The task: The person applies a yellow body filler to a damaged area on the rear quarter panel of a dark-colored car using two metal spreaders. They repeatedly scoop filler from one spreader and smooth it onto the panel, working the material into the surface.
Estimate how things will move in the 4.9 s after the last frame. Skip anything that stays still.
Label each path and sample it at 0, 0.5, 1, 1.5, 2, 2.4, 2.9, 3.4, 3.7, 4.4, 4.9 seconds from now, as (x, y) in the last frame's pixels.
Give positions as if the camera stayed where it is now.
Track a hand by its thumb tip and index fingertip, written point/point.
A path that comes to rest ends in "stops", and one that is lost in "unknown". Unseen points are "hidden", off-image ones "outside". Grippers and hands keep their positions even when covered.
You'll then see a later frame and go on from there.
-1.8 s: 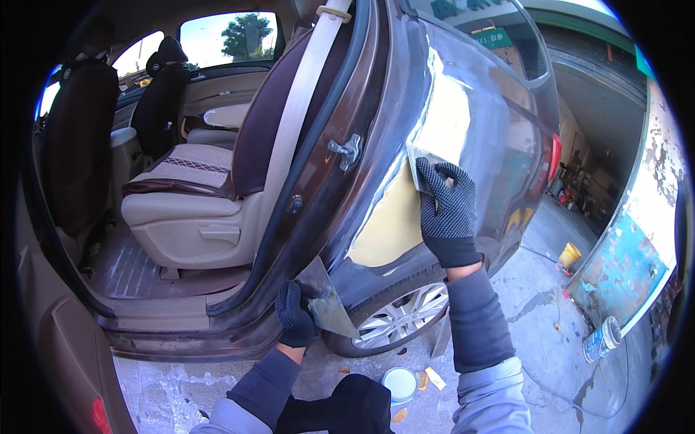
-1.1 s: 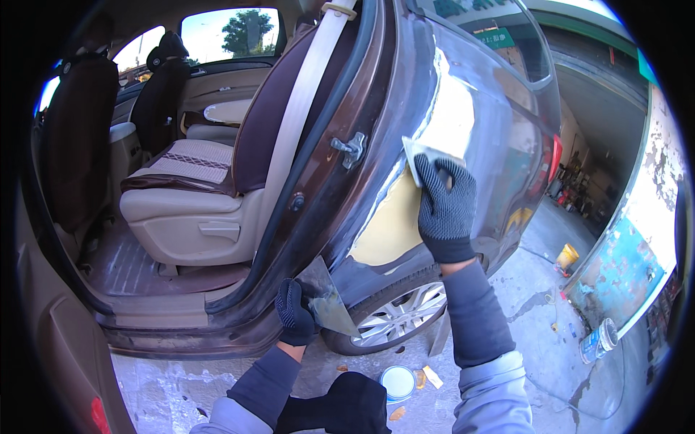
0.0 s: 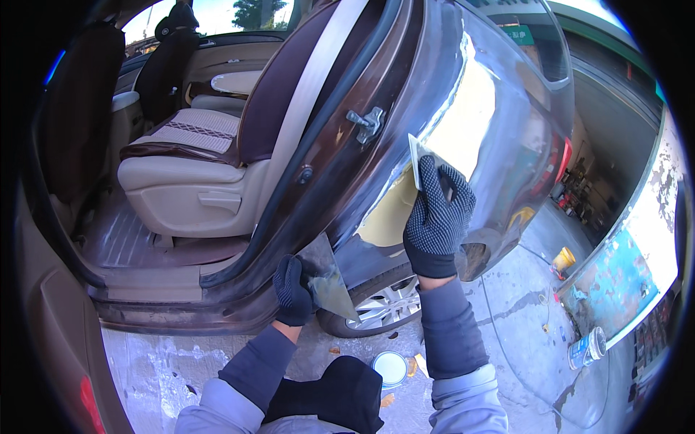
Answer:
large metal spreader: (326, 277) (329, 279) (322, 277) (325, 278) (318, 278) (316, 280) stops
smaller metal spreader: (432, 164) (405, 226) (370, 257) (383, 223) (457, 196) (489, 94) (484, 75) (485, 71) (480, 62) (463, 123) (444, 177)
left hand: (299, 268)/(303, 264) (303, 267)/(305, 263) (298, 266)/(302, 258) (295, 263)/(303, 259) (304, 267)/(304, 262) (299, 268)/(299, 259) (283, 262)/(297, 251) (296, 269)/(297, 260) (292, 266)/(297, 259) (284, 264)/(296, 252) (280, 259)/(296, 242)
right hand: (427, 197)/(424, 163) (400, 246)/(392, 220) (366, 276)/(353, 256) (377, 244)/(368, 218) (459, 216)/(460, 190) (501, 122)/(492, 93) (496, 93)/(485, 76) (501, 86)/(488, 68) (494, 77)/(481, 60) (471, 147)/(467, 121) (433, 200)/(436, 175)

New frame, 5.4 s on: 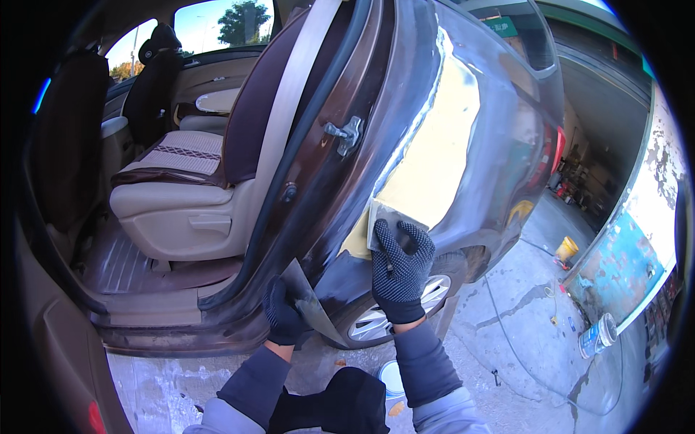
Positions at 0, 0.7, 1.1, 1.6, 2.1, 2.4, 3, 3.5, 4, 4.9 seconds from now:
large metal spreader: (309, 303) (311, 297) (327, 295) (306, 282) (303, 288) (302, 289) (297, 295) (298, 292) (326, 285) (294, 283)
smaller metal spreader: (394, 227) (362, 276) (422, 291) (382, 305) (371, 236) (374, 234) (416, 243) (447, 249) (386, 336) (431, 260)
left hand: (281, 283)/(288, 271) (285, 280)/(292, 271) (285, 291)/(293, 283) (271, 280)/(284, 266) (275, 281)/(289, 281) (274, 281)/(289, 285) (272, 283)/(291, 289) (273, 280)/(291, 284) (296, 282)/(297, 273) (274, 265)/(287, 259)
right hand: (382, 252)/(380, 226) (357, 300)/(346, 275) (420, 311)/(432, 291) (398, 321)/(385, 302) (373, 281)/(349, 274) (380, 274)/(359, 270) (414, 279)/(402, 269) (448, 273)/(432, 263) (392, 340)/(387, 324) (427, 273)/(429, 258)

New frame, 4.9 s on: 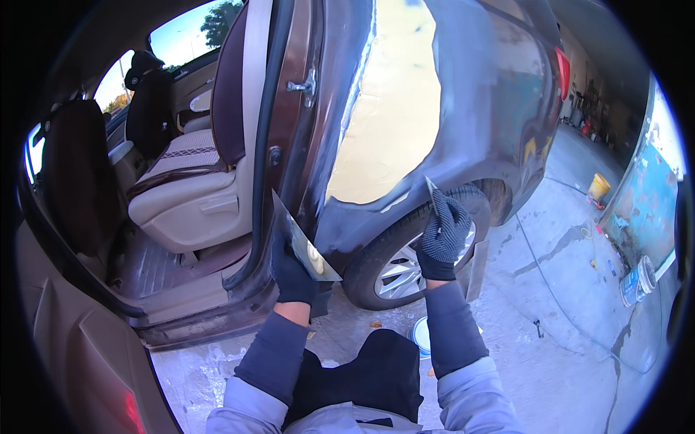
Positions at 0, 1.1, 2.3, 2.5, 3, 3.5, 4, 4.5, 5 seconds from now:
large metal spreader: (300, 244) (335, 270) (342, 259) (353, 261) (334, 243) stops
smaller metal spreader: (435, 199) (395, 265) (387, 270) (422, 240) (436, 35) outside (402, 16) (432, 86) (428, 159)
left hand: (278, 230)/(289, 222) (301, 255)/(314, 246) (307, 277)/(310, 272) (314, 270)/(317, 263) (293, 236)/(305, 234) (311, 243)/(302, 233) (304, 241)/(305, 233) (299, 241)/(303, 233) (298, 242)/(303, 233)
right hand: (435, 213)/(433, 197) (393, 267)/(389, 249) (406, 261)/(402, 256) (450, 231)/(438, 223) (457, 51)/(440, 31) outside (426, 29)/(401, 11) (444, 104)/(427, 81) (429, 181)/(417, 157)

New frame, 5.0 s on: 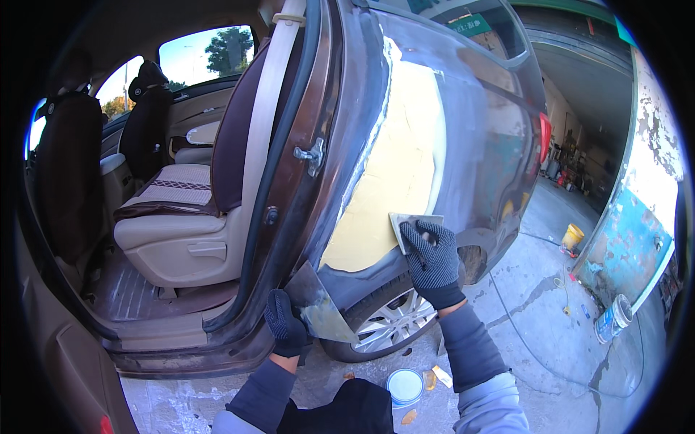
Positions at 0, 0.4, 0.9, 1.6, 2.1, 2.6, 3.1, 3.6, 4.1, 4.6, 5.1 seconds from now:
large metal spreader: (317, 305) (318, 305) (318, 307) (317, 310) (316, 309) (314, 304) (329, 305) (304, 294) (328, 324) (321, 320) (317, 311)
smaller metal spreader: (414, 231) (429, 233) (449, 78) (423, 79) (432, 176) (419, 244) (417, 289) (378, 344) (389, 342) (376, 331) (431, 263)
left hand: (283, 296)/(288, 288) (295, 299)/(282, 288) (295, 297)/(288, 288) (291, 300)/(286, 293) (291, 301)/(282, 290) (289, 296)/(284, 289) (282, 303)/(294, 301) (273, 306)/(264, 293) (307, 337)/(299, 319) (309, 340)/(307, 333) (298, 322)/(301, 315)
right hand: (413, 251)/(405, 229) (443, 246)/(430, 226) (459, 89)/(448, 76) (442, 91)/(429, 80) (452, 187)/(437, 172) (424, 260)/(413, 246) (431, 299)/(430, 282) (387, 348)/(382, 338) (406, 337)/(395, 327) (383, 333)/(382, 326) (453, 256)/(443, 245)

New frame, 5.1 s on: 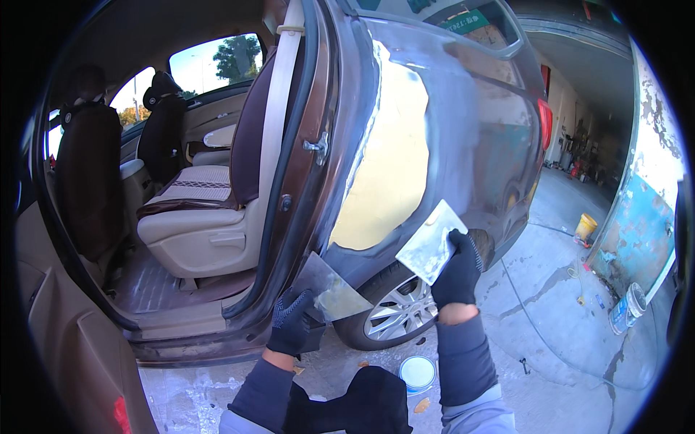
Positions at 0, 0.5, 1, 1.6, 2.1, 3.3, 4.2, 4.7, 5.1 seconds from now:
large metal spreader: (329, 291) (332, 291) (333, 293) (334, 297) (334, 297) (320, 297) (313, 291) stops
smaller metal spreader: (432, 242) (431, 108) (403, 68) (401, 126) (397, 182) (358, 276) (366, 244) (362, 232) (396, 231)
left hand: (311, 301)/(313, 295) (310, 292)/(315, 282) (311, 293)/(315, 281) (312, 297)/(317, 287) (310, 297)/(314, 282) (297, 294)/(308, 283) (293, 293)/(303, 281) stops
right hand: (453, 235)/(443, 225) (447, 125)/(435, 108) (415, 76)/(401, 65) (410, 142)/(398, 121) (397, 204)/(388, 178) (363, 291)/(354, 270) (368, 277)/(344, 268) (370, 265)/(349, 262) (403, 264)/(384, 259)

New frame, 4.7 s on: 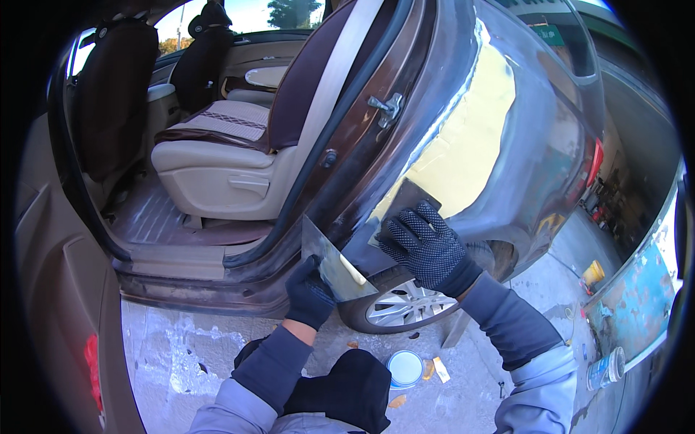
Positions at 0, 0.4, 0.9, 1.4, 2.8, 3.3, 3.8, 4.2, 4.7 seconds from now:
large metal spreader: (332, 264) (331, 263) (331, 262) (360, 262) (327, 256) (324, 246) (337, 253) (333, 248) (361, 267)
smaller metal spreader: (405, 214) (439, 222) (474, 224) (419, 289) (380, 272) (431, 246) (389, 293) (476, 220) (415, 294)
left hand: (309, 261)/(323, 249) (306, 260)/(320, 250) (306, 260)/(320, 249) (330, 260)/(335, 253) (303, 251)/(313, 243) (298, 239)/(312, 228) (306, 247)/(316, 239) (305, 241)/(317, 234) (332, 262)/(339, 256)
right hand: (403, 252)/(382, 242) (436, 259)/(418, 248) (470, 254)/(453, 244) (424, 308)/(418, 295) (384, 297)/(381, 279) (425, 259)/(425, 240) (405, 295)/(401, 280) (482, 235)/(483, 221) (412, 316)/(412, 302)

